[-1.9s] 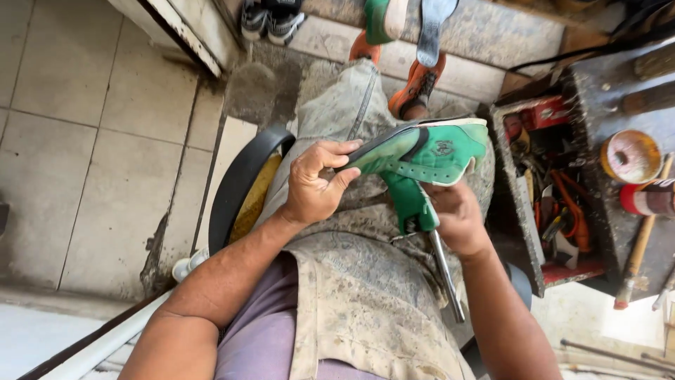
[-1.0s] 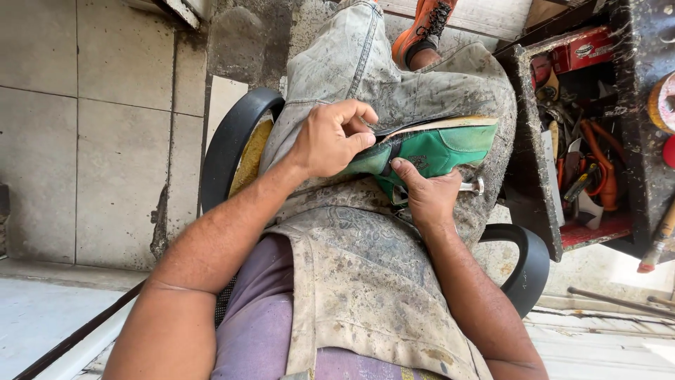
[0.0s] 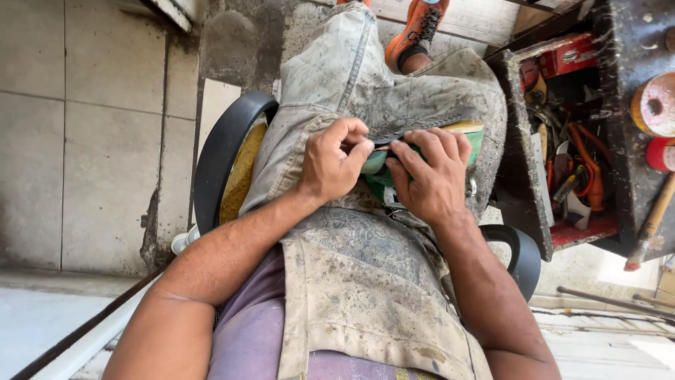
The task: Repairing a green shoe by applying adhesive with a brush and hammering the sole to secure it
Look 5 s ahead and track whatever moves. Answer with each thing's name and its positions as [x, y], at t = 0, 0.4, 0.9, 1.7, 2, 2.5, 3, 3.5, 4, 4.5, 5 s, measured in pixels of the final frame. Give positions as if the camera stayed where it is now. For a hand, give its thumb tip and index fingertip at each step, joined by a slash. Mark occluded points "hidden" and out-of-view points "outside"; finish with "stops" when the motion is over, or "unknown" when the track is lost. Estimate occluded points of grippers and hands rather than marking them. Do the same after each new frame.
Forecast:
green shoe with black sole: [395, 158] [384, 160] [388, 154] [351, 158] [379, 150] [406, 167] [447, 184] [449, 203] [441, 184] [412, 155] [449, 147]
left hand: [366, 139]/[364, 130] [374, 147]/[369, 137] [379, 164]/[375, 135] [356, 162]/[353, 145] [370, 155]/[368, 135] [402, 141]/[402, 126] [447, 146]/[459, 80] [475, 167]/[496, 101] [428, 152]/[431, 102] [346, 150]/[334, 139] [385, 194]/[385, 135]
right hand: [389, 158]/[393, 144] [389, 154]/[394, 149] [394, 152]/[400, 139] [354, 160]/[349, 144] [372, 149]/[371, 132] [405, 133]/[398, 127] [494, 126]/[490, 91] [487, 179]/[491, 106] [455, 145]/[472, 114] [449, 200]/[482, 164] [503, 167]/[528, 157]

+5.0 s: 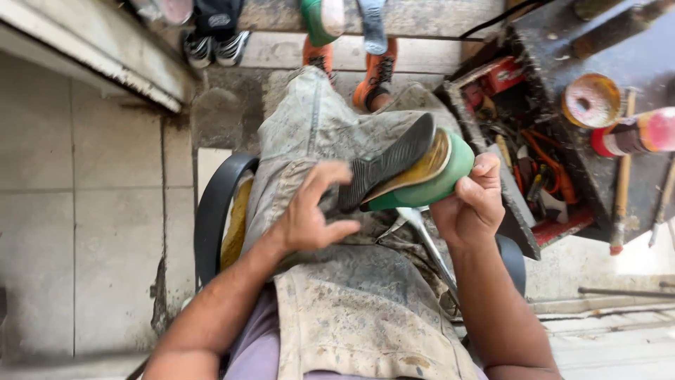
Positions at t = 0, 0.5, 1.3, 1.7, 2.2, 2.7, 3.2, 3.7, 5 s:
green shoe with black sole: [411, 174] [386, 176] [387, 201] [388, 202] [388, 201] [398, 185] [404, 202] [399, 207] [389, 221]
left hand: [359, 224]/[349, 174] [310, 209]/[306, 163] [363, 240]/[362, 194] [365, 239]/[372, 194] [367, 241]/[375, 193] [407, 238]/[398, 189] [367, 247]/[378, 187] [366, 249]/[370, 182] [361, 201]/[357, 158]
right hand: [460, 183]/[479, 171] [434, 193]/[469, 179] [397, 226]/[433, 203] [395, 228]/[428, 205] [394, 230]/[427, 207] [383, 234]/[426, 183] [460, 218]/[470, 169] [492, 240]/[460, 176] [395, 253]/[386, 203]

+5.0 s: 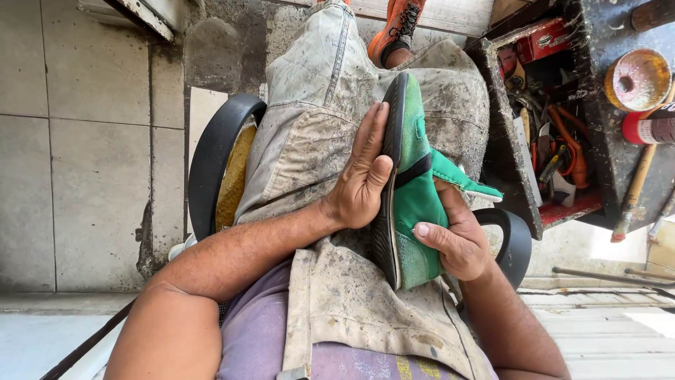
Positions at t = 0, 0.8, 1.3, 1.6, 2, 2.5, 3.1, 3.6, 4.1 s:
green shoe with black sole: [413, 185] [439, 138] [421, 122] [439, 121] [422, 140] [442, 129] [402, 132] stops
left hand: [385, 160]/[386, 111] [436, 146]/[418, 101] [419, 94]/[411, 86] [423, 92]/[439, 64] [429, 96]/[445, 67] [419, 166]/[427, 97] [384, 155]/[405, 124] [395, 153]/[403, 132] [401, 147]/[407, 132]
right hand: [418, 220]/[413, 165] [449, 141]/[459, 117] [412, 177]/[458, 115] [430, 151]/[478, 98] [437, 122]/[470, 91] [488, 112]/[496, 90] [412, 150]/[415, 137] [413, 149]/[418, 136] [412, 136]/[414, 131]

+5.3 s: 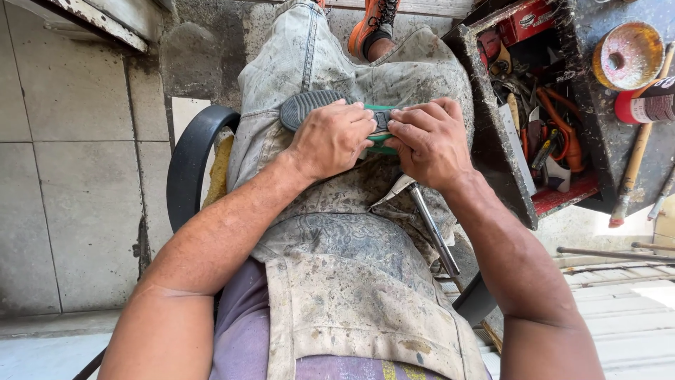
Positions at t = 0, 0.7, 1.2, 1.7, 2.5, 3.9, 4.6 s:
green shoe with black sole: [380, 127] [393, 115] [401, 153] [397, 163] [348, 169] [358, 243] [416, 273]
left hand: [380, 143]/[372, 128] [383, 118]/[372, 108] [396, 137]/[395, 84] [395, 175]/[398, 101] [340, 169]/[335, 143] [369, 167]/[357, 135] [468, 207]/[460, 175]
right hand: [383, 142]/[387, 129] [421, 119]/[460, 82] [432, 130]/[476, 77] [420, 141]/[465, 92] [341, 164]/[342, 144] [373, 188]/[359, 135] [480, 225]/[465, 156]

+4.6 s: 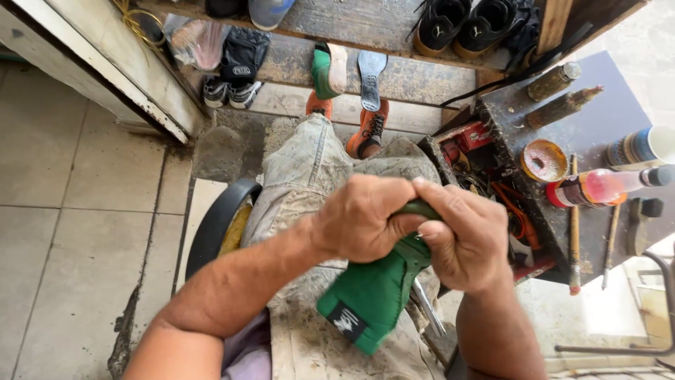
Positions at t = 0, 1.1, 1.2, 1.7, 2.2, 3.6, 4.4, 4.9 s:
green shoe with black sole: [392, 264] [365, 282] [363, 283] [356, 281] [348, 281] [364, 244] [351, 208] [352, 209]
left hand: [421, 216]/[417, 203] [360, 284]/[346, 272] [360, 282]/[347, 273] [348, 288]/[342, 260] [331, 257]/[315, 260] [370, 215]/[364, 174] [298, 188]/[326, 130] [344, 232]/[338, 211]
right hand: [426, 222]/[417, 188] [394, 288]/[400, 270] [381, 283]/[386, 262] [367, 279]/[374, 274] [381, 332]/[349, 267] [405, 198]/[378, 132] [385, 240]/[392, 210] [360, 221]/[367, 209]

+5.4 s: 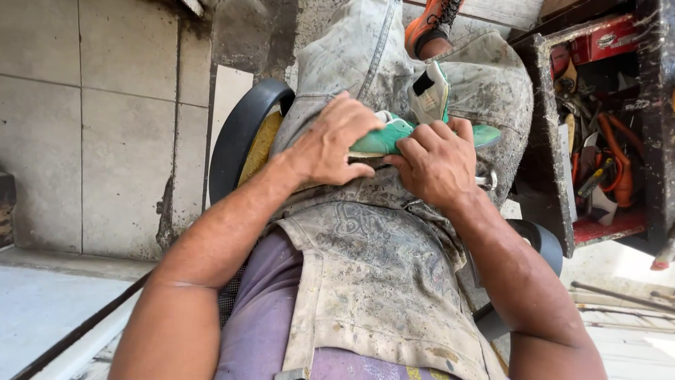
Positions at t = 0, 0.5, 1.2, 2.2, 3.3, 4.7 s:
green shoe with black sole: [390, 139] [393, 147] [475, 179] [434, 179] [384, 124] [386, 128]
metal cobbler's hammer: [480, 184] [480, 184] [480, 184] hidden [500, 224] [449, 96]
left hand: [378, 165]/[381, 133] [370, 184]/[379, 115] [475, 234]/[507, 123] [450, 213]/[439, 178] [356, 36]/[351, 39] [385, 88]/[372, 58]
right hand: [386, 156]/[401, 146] [400, 174]/[408, 142] [546, 203]/[541, 135] [479, 199]/[476, 162] [498, 195]/[505, 161] [434, 49]/[428, 46]

